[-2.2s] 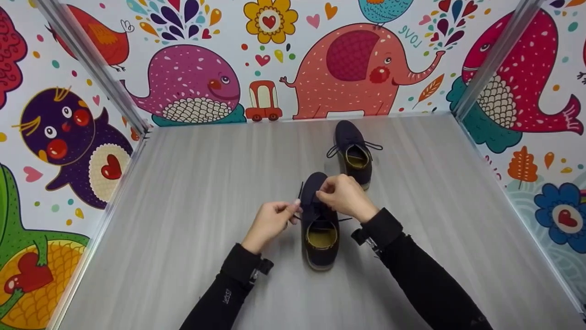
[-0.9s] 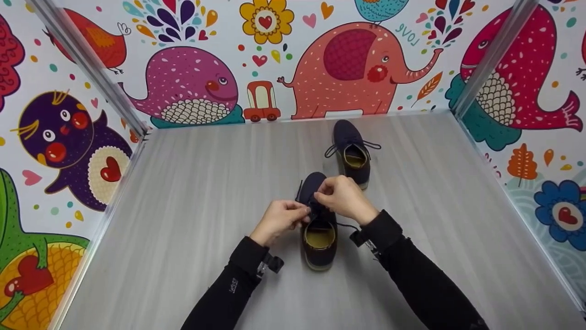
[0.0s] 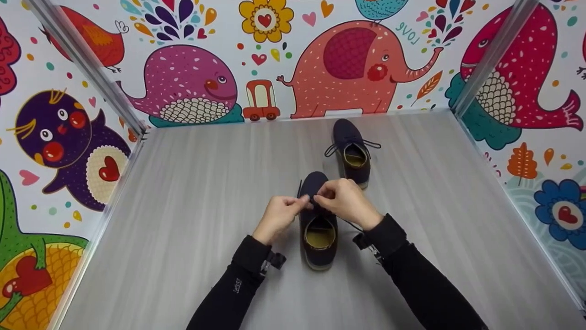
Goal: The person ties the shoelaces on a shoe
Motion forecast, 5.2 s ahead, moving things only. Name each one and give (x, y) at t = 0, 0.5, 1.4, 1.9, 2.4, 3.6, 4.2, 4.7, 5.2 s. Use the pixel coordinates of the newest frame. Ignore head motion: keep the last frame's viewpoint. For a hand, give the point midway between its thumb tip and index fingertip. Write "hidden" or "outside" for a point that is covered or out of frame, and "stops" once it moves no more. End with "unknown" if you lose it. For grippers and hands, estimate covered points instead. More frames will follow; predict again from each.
left hand: (311, 208) (310, 208) (309, 206) (308, 207) (313, 212) (316, 213) (314, 207) (307, 209) (293, 211)
right hand: (316, 204) (319, 218) (320, 211) (314, 207) (314, 211) (320, 202) (321, 205) (327, 217) (338, 213)

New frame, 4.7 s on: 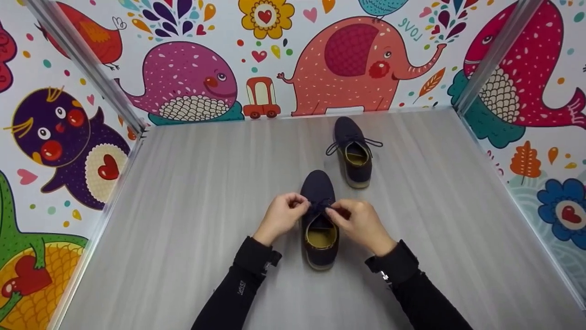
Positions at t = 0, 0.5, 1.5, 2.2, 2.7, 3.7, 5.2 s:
left hand: (308, 208) (293, 210) (290, 206) (285, 215) (290, 211) (276, 217) (275, 218)
right hand: (328, 216) (340, 213) (344, 205) (349, 216) (343, 213) (353, 217) (355, 223)

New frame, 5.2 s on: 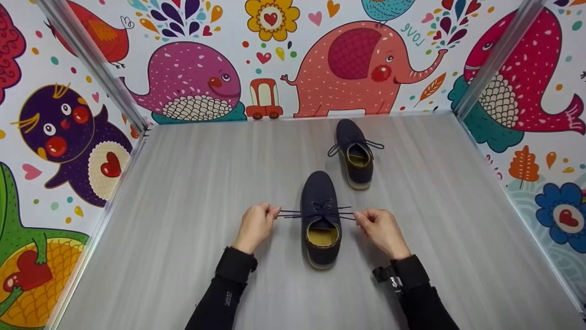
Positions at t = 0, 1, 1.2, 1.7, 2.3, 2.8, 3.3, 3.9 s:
navy shoe with yellow lining: (320, 220) (320, 220) (320, 220) (320, 220) (321, 221) (317, 209) (312, 187) (308, 164)
dark navy shoelace: (320, 212) (321, 211) (320, 210) (321, 211) (321, 211) (316, 200) (311, 178) (307, 155)
left hand: (277, 217) (289, 224) (290, 225) (302, 231) (309, 240) (309, 232) (307, 206) (307, 182)
right hand: (356, 223) (351, 225) (352, 224) (352, 236) (334, 250) (328, 237) (320, 213) (316, 186)

